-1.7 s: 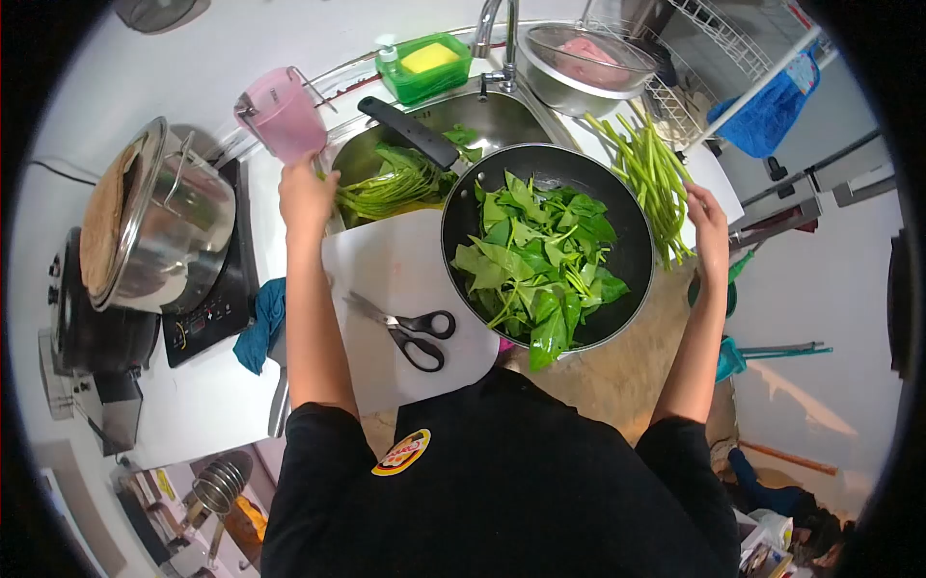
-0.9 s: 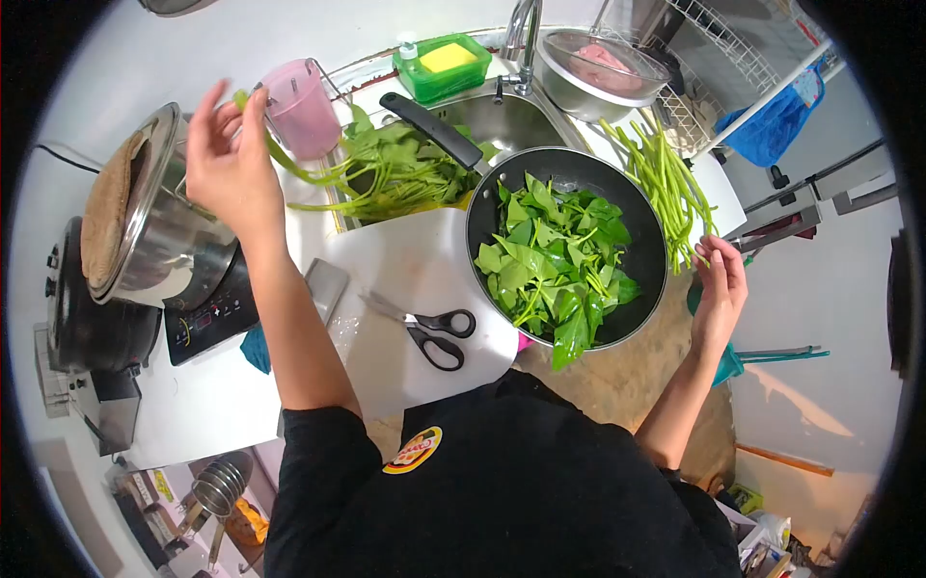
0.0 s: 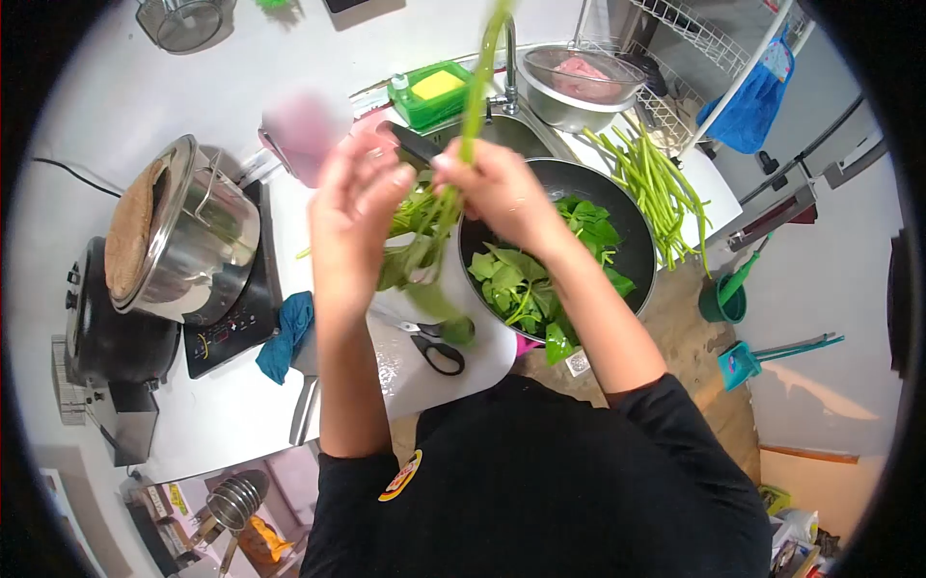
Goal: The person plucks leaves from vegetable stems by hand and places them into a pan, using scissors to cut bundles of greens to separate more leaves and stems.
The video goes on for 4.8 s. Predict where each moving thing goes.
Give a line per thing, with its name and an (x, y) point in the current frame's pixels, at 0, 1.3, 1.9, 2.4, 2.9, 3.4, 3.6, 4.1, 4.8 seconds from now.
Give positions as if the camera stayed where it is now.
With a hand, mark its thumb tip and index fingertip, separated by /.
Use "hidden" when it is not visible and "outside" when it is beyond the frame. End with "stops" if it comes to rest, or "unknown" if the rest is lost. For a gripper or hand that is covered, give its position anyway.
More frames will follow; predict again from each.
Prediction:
water spinach stalk: (463, 162) (691, 218) (676, 201) (685, 207) (670, 202) (672, 204) (649, 206) (654, 200) (658, 202)
left hand: (407, 168)/(379, 123) (564, 185)/(562, 171) (637, 226)/(633, 219) (597, 181)/(600, 182) (637, 247)/(627, 238) (620, 210)/(620, 215) (599, 199)/(607, 205) (630, 200)/(629, 198) (636, 228)/(639, 221)
right hand: (438, 161)/(445, 181) (676, 210)/(659, 221) (658, 203)/(638, 193) (669, 197)/(659, 206) (655, 195)/(659, 217) (664, 203)/(652, 211) (636, 208)/(629, 217) (644, 211)/(642, 221) (644, 216)/(641, 221)

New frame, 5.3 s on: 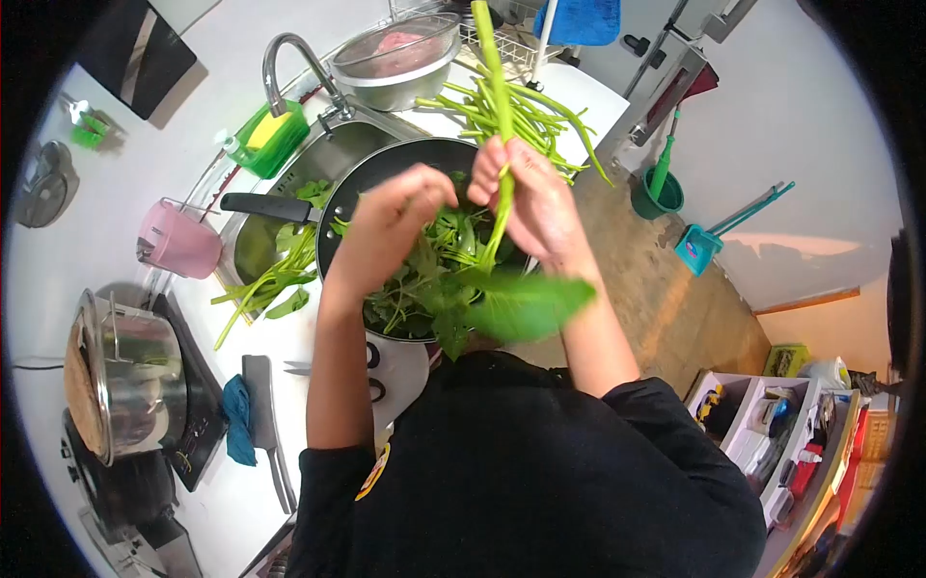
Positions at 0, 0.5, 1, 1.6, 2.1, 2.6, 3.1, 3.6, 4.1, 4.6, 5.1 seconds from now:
water spinach stalk: (506, 159) (554, 137) (573, 146) (587, 158) (586, 160) (553, 138) (607, 159) (547, 74) (507, 85) hidden hidden
curved water spinach stalk: hidden hidden hidden hidden hidden hidden hidden (219, 314) (245, 295) (178, 267) (426, 125)
left hand: (437, 198)/(446, 203) (397, 185)/(409, 164) (479, 250)/(495, 239) (491, 217)/(490, 209) (403, 181)/(405, 169) (484, 230)/(478, 224) (397, 193)/(409, 188) (273, 258)/(273, 247) (228, 334)/(220, 324) (138, 308)/(129, 296) (354, 171)/(346, 135)
right hand: (518, 141)/(503, 164) (567, 123)/(553, 132) (604, 133)/(581, 140) (608, 149)/(580, 156) (603, 159)/(572, 164) (567, 133)/(541, 171) (625, 152)/(582, 174) (553, 91)/(554, 79) (514, 88)/(516, 70) (313, 153)/(300, 139) (427, 149)/(425, 170)

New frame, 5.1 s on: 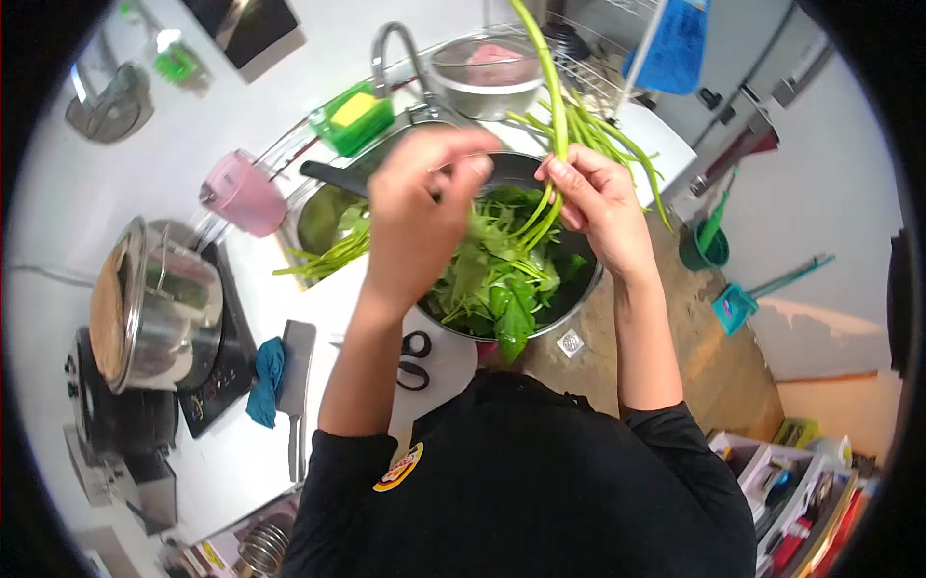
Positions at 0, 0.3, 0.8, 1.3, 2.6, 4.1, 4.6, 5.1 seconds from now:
curved water spinach stalk: (560, 144) (644, 183) (630, 199) (649, 199) (673, 189) (686, 200) (678, 212) (680, 219)
left hand: (481, 166)/(481, 133) (588, 253)/(590, 245) (545, 189)/(550, 179) (559, 188)/(559, 175) (501, 201)/(505, 190) (501, 196)/(502, 186) (577, 234)/(577, 229) (550, 209)/(556, 206)
right hand: (545, 164)/(537, 182) (634, 180)/(621, 196) (613, 215)/(601, 223) (636, 214)/(617, 202) (675, 188)/(647, 184) (697, 200)/(675, 198) (746, 208)/(701, 213) (717, 203)/(680, 234)

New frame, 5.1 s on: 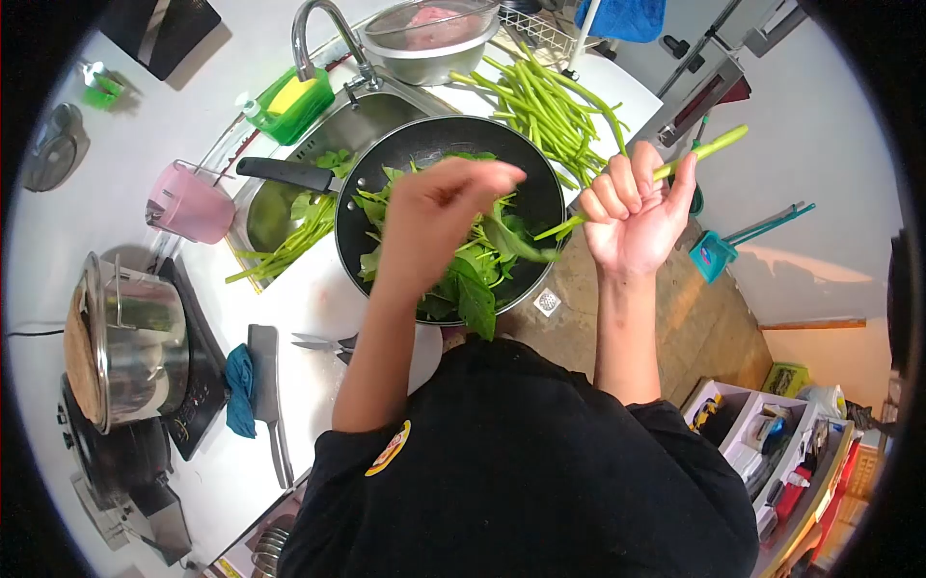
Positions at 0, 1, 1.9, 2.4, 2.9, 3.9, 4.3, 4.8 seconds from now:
curved water spinach stalk: (651, 176) (504, 101) (553, 101) hidden hidden hidden hidden hidden
thick leafy water spinach stalk: hidden hidden hidden (210, 240) (154, 287) (625, 177) (579, 160) (605, 185)
left hand: (492, 177)/(500, 172) (491, 201)/(486, 199) (235, 233)/(228, 227) (149, 244)/(154, 252) (31, 368)/(34, 301) (475, 236)/(482, 219) (440, 189)/(447, 190) (401, 193)/(408, 183)
right hand: (694, 156)/(652, 194) (488, 145)/(487, 140) (549, 97)/(560, 92) (538, 76)/(544, 62) (226, 310)/(211, 271) (684, 130)/(662, 122) (647, 119)/(623, 114) (668, 119)/(642, 107)

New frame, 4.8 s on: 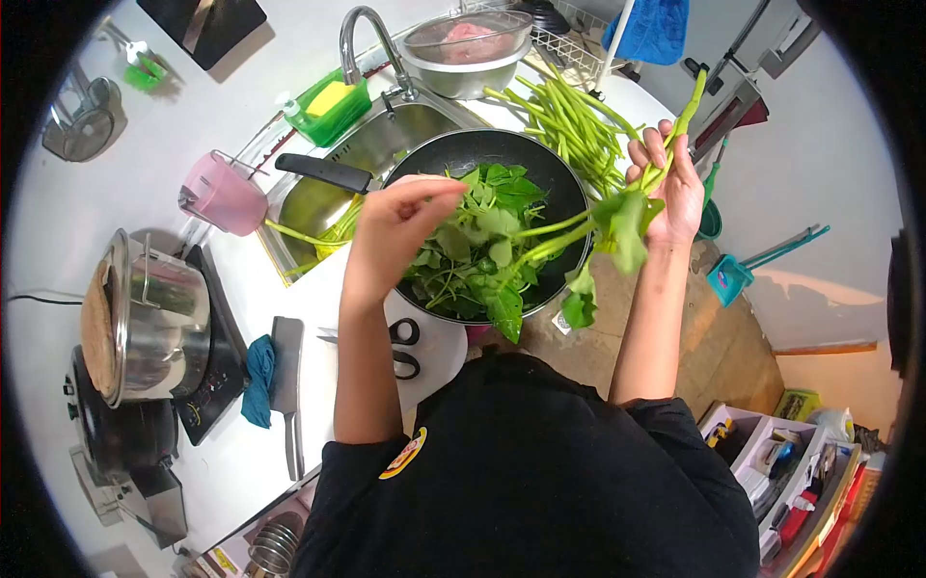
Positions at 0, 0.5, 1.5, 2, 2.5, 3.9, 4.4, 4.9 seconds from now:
thick leafy water spinach stalk: (629, 197) (654, 182) (678, 180) (680, 193) (698, 232) (682, 202) (678, 200) (702, 192)
left hand: (446, 192)/(452, 184) (537, 225)/(540, 224) (565, 236)/(569, 227) (549, 208)/(552, 203) (504, 170)/(517, 167) (547, 239)/(544, 233) (502, 202)/(503, 185) (576, 217)/(579, 202)
right hand: (686, 138)/(663, 125) (712, 139)/(686, 127) (739, 148)/(691, 186) (746, 176)/(685, 198) (766, 247)/(683, 236) (763, 184)/(727, 204) (756, 185)/(718, 202) (758, 180)/(714, 198)

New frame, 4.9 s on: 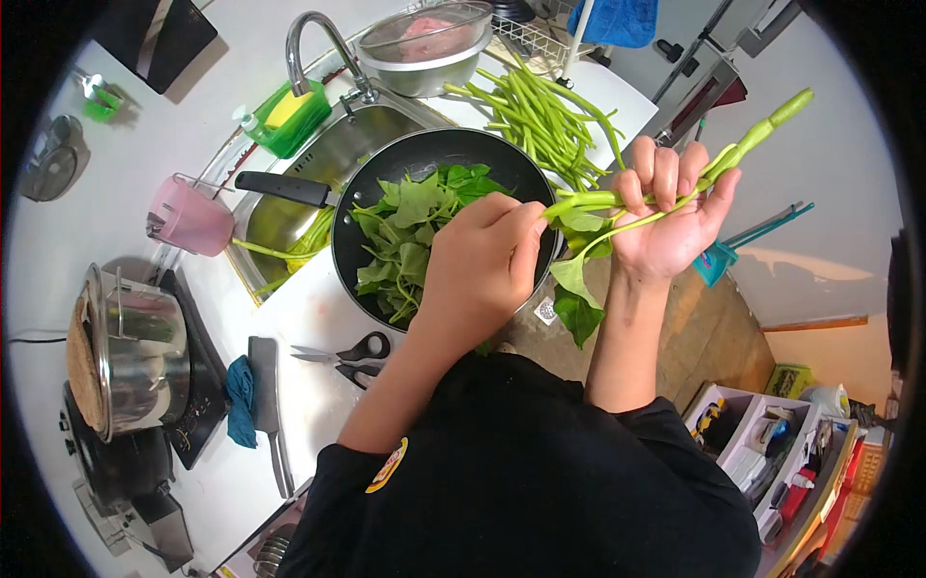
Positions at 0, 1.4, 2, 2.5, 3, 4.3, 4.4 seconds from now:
thick leafy water spinach stalk: (677, 191) (632, 134) (598, 106) (589, 121) (574, 113) (653, 160) (654, 161)
left hand: (535, 226)/(537, 208) (464, 190)/(466, 174) (516, 196)/(516, 198) (442, 131)/(446, 123) (506, 171)/(506, 162) (533, 232)/(534, 220) (553, 238)/(550, 227)
right hand: (741, 174)/(691, 197) (665, 115)/(626, 114) (588, 105)/(566, 110) (534, 157)/(521, 159) (546, 152)/(520, 130) (696, 138)/(680, 93) (699, 141)/(687, 95)

